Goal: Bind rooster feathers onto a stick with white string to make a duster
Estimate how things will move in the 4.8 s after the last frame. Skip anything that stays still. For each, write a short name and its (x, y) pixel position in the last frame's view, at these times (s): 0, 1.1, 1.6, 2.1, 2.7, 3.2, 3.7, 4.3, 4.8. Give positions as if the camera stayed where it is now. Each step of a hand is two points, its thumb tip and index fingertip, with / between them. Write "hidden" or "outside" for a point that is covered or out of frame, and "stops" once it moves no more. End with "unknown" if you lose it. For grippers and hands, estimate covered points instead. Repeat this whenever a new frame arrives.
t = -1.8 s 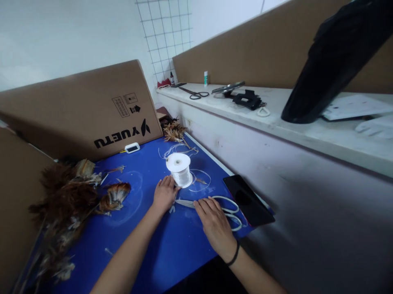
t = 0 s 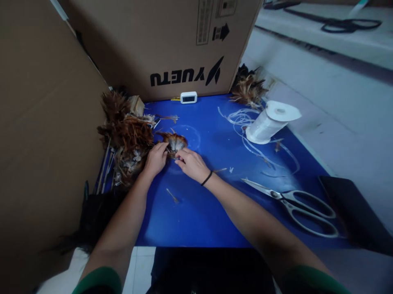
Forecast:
small bunch of brown rooster feathers: hidden (199, 169) (205, 165) (200, 160) (204, 158) (202, 153) (204, 151) (200, 154) (213, 151)
left hand: (165, 152)/(170, 144) (181, 158)/(182, 156) (175, 147)/(175, 146) (184, 152)/(179, 146) (192, 157)/(190, 158) (197, 159)/(193, 158) (203, 162)/(199, 160) (204, 162)/(202, 165) (210, 166)/(207, 161)
right hand: (177, 163)/(176, 161) (197, 171)/(198, 172) (200, 167)/(198, 164) (204, 160)/(204, 157) (213, 153)/(214, 152) (211, 157)/(211, 156) (204, 160)/(204, 161) (204, 163)/(204, 162) (209, 157)/(209, 161)

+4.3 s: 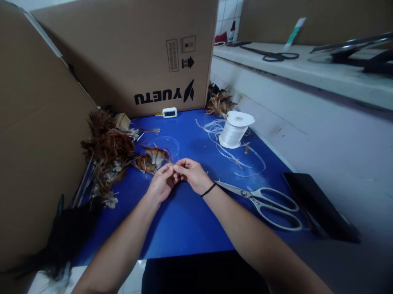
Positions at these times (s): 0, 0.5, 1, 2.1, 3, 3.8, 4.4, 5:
white-handled scissors: (259, 200) (259, 200) (259, 200) (256, 191) (238, 166) stops
small bunch of brown rooster feathers: (171, 159) (182, 156) (182, 157) (171, 155) (174, 156) (183, 162) stops
left hand: (175, 166)/(175, 170) (180, 170)/(180, 166) (179, 168)/(178, 168) (173, 163)/(172, 164) (175, 165)/(175, 168) (183, 171)/(183, 173) stops
right hand: (174, 166)/(176, 167) (178, 161)/(180, 165) (177, 161)/(179, 166) (232, 182)/(224, 179) (190, 166)/(191, 169) (190, 164)/(194, 161) (190, 167)/(188, 166) (183, 173)/(184, 168)

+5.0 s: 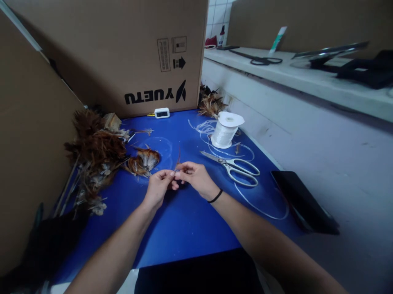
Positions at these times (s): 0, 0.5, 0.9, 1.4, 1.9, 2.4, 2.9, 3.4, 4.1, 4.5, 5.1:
small bunch of brown rooster feathers: (178, 163) (183, 164) (182, 165) (177, 164) (173, 164) (170, 162) (152, 154) (165, 158) (167, 158) (170, 159) (170, 160)
left hand: (177, 172)/(177, 177) (179, 175)/(181, 179) (180, 175)/(181, 180) (174, 171)/(176, 176) (161, 177)/(166, 175) (158, 175)/(164, 173) (155, 164)/(158, 166) (166, 168)/(168, 172) (167, 169)/(168, 174) stops
right hand: (176, 175)/(177, 169) (177, 174)/(178, 172) (178, 174)/(179, 174) (178, 167)/(178, 169) (132, 171)/(137, 173) (136, 166)/(140, 168) (165, 159)/(168, 157) (168, 164)/(169, 162) (164, 168)/(168, 165) (165, 167)/(170, 170) (166, 170)/(170, 170)

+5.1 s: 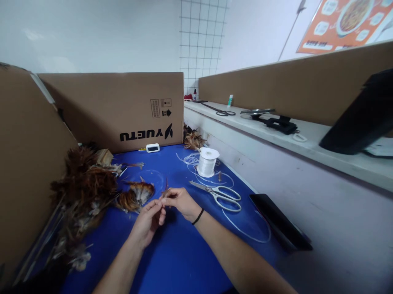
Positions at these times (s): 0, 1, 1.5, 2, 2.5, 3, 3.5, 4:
small bunch of brown rooster feathers: (164, 192) (99, 187) (104, 187) (142, 186) (159, 188) (161, 187) stops
left hand: (163, 202)/(163, 209) (106, 193)/(105, 195) (110, 192)/(110, 194) (145, 195)/(145, 198) (156, 198)/(156, 204) stops
right hand: (161, 202)/(163, 203) (138, 213)/(138, 212) (138, 211)/(140, 213) (156, 195)/(158, 194) (159, 191)/(162, 192) (159, 193)/(161, 193) (159, 193)/(161, 195) (158, 195)/(159, 197)

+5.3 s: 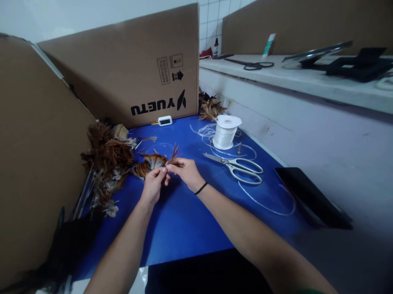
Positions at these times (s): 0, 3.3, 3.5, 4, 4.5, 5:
small bunch of brown rooster feathers: (173, 158) (127, 153) (108, 156) (119, 156) (125, 156) (124, 157)
left hand: (168, 169)/(169, 175) (122, 171)/(128, 169) (111, 165)/(117, 166) (121, 165)/(125, 166) (126, 165)/(130, 166) (126, 165)/(130, 166)
right hand: (167, 168)/(168, 166) (153, 177)/(152, 179) (153, 180)/(154, 178) (159, 171)/(159, 174) (159, 170)/(158, 171) (150, 182)/(151, 183)

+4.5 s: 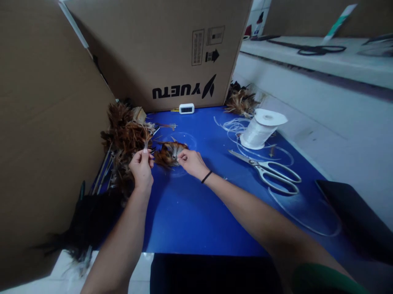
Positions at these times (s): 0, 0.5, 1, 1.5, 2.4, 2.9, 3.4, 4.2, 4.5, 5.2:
small bunch of brown rooster feathers: (147, 140) (146, 140) (146, 140) (174, 150) (197, 161) (199, 164) (200, 163) (199, 161) (203, 162) (203, 163)
left hand: (147, 149)/(150, 151) (147, 149)/(150, 151) (148, 149)/(151, 151) (173, 157)/(175, 160) (194, 169)/(194, 173) (196, 170)/(197, 174) (196, 170)/(196, 174) (195, 169)/(195, 172) (195, 170)/(196, 174) (195, 171)/(197, 175)
right hand: (178, 159)/(177, 161) (167, 170)/(167, 171) (166, 172)/(167, 175) (197, 172)/(201, 167) (199, 178)/(200, 168) (197, 182)/(198, 179) (195, 178)/(201, 181) (201, 169)/(205, 166) stops

